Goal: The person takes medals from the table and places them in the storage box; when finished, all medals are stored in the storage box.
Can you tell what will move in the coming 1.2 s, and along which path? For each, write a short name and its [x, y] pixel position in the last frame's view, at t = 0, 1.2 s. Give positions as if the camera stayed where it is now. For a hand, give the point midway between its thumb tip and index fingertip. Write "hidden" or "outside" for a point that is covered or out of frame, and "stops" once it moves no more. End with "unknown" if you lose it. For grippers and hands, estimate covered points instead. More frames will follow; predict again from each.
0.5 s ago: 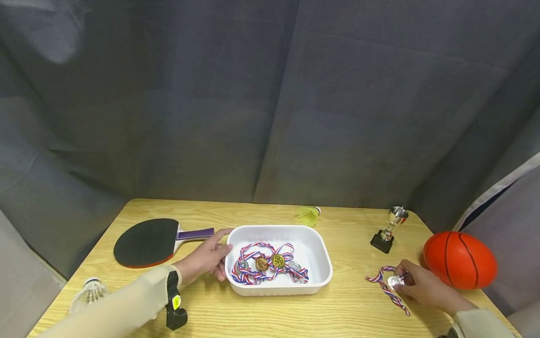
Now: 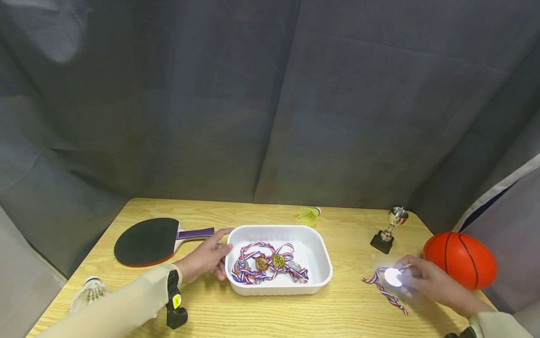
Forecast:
silver medal with striped ribbon: [393, 277] [363, 195]
right hand: [400, 273] [371, 194]

